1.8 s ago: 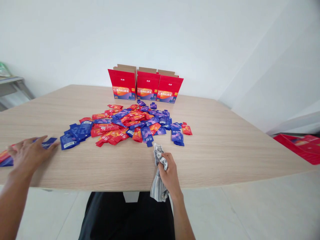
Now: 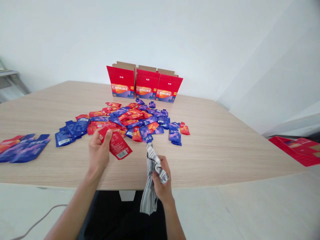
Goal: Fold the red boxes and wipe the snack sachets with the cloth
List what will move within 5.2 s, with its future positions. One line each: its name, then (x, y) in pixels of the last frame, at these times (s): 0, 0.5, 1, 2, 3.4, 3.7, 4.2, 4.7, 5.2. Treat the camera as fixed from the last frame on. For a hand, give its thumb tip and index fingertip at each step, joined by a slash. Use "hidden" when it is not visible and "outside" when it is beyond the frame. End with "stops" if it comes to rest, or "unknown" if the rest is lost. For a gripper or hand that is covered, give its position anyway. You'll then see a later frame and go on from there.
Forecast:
grey striped cloth: (152, 177) (136, 181) (141, 180) (147, 179) (136, 179) (140, 182) (144, 181) stops
red snack sachet: (117, 144) (126, 147) (134, 156) (138, 165) (130, 165) (102, 160) (77, 156) (52, 152) (26, 147)
left hand: (112, 129)/(110, 130) (124, 151)/(138, 148) (129, 157)/(141, 155) (138, 167)/(139, 154) (131, 164)/(130, 157) (97, 151)/(100, 149) unknown
right hand: (153, 171)/(149, 164) (137, 179)/(133, 167) (141, 177)/(138, 165) (147, 174)/(143, 165) (134, 178)/(130, 166) (142, 179)/(137, 167) (146, 176)/(142, 165) stops

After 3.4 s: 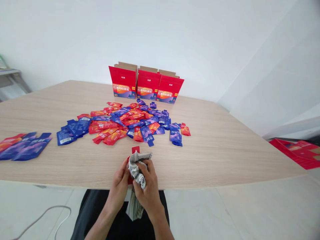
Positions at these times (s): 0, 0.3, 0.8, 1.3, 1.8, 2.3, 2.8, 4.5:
grey striped cloth: (138, 179) (141, 182) (145, 180) (145, 180) (146, 180) (148, 183) (161, 181) (146, 188)
red snack sachet: (133, 163) (105, 158) (82, 154) (56, 150) (28, 145) stops
red snack sachet: (113, 138) (113, 138) (113, 138) (113, 138) (115, 135) (115, 143) (153, 178) (141, 163)
left hand: (132, 164)/(131, 157) (99, 150)/(102, 148) unknown
right hand: (136, 178)/(131, 165) (143, 179)/(138, 167) (147, 176)/(143, 165) (147, 175)/(143, 165) (148, 176)/(144, 165) (148, 176)/(144, 168) (161, 172)/(158, 163) (144, 186)/(142, 171)

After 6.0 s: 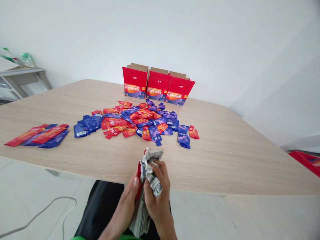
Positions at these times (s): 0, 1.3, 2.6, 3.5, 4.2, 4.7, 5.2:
grey striped cloth: (147, 185) (165, 175) (162, 177) (169, 178) (151, 184) (156, 182) (144, 188)
red snack sachet: (139, 173) hidden (46, 128) stops
blue snack sachet: (155, 135) (155, 135) (163, 137) (164, 173) (143, 166) (147, 178) (133, 171)
right hand: (145, 182)/(141, 169) (169, 164)/(169, 162) (164, 169)/(162, 161) (171, 171)/(170, 164) (149, 185)/(146, 173) (153, 185)/(150, 172) (143, 194)/(140, 181)

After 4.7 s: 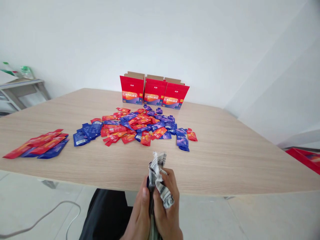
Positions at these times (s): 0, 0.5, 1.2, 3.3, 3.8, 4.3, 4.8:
grey striped cloth: (157, 185) (146, 193) (158, 189) (169, 182) stops
blue snack sachet: (149, 182) (135, 176) (149, 178) (61, 122) (52, 138) stops
left hand: (143, 184)/(149, 177) (135, 164)/(141, 161) (145, 185)/(153, 181) (67, 118)/(59, 120) (60, 126)/(46, 133) unknown
right hand: (154, 189)/(151, 176) (145, 198)/(142, 185) (154, 189)/(152, 177) (171, 171)/(169, 166) stops

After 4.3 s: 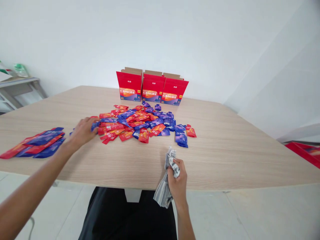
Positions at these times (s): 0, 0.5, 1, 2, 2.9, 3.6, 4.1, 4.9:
grey striped cloth: (167, 177) (166, 177) (166, 177) (159, 184) (140, 191) (145, 187) (137, 191) (147, 186)
red snack sachet: (143, 136) (146, 135) (142, 134) (150, 184) (131, 166) (137, 169) (126, 165) (132, 168)
right hand: (170, 167)/(168, 162) (169, 168)/(167, 161) (169, 167)/(167, 161) (158, 177)/(154, 174) (138, 205)/(133, 196) (145, 195)/(139, 186) (135, 204)/(130, 193) (143, 194)/(140, 181)

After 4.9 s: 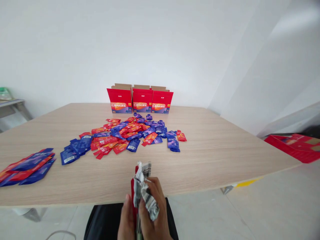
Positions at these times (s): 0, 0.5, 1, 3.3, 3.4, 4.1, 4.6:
grey striped cloth: (143, 192) (144, 201) (166, 201) (158, 189) stops
red snack sachet: (128, 177) (131, 178) (133, 188) (35, 155) (33, 153) (19, 154) hidden
right hand: (140, 201)/(136, 188) (142, 207)/(136, 199) (164, 205)/(158, 190) (157, 176)/(154, 172) stops

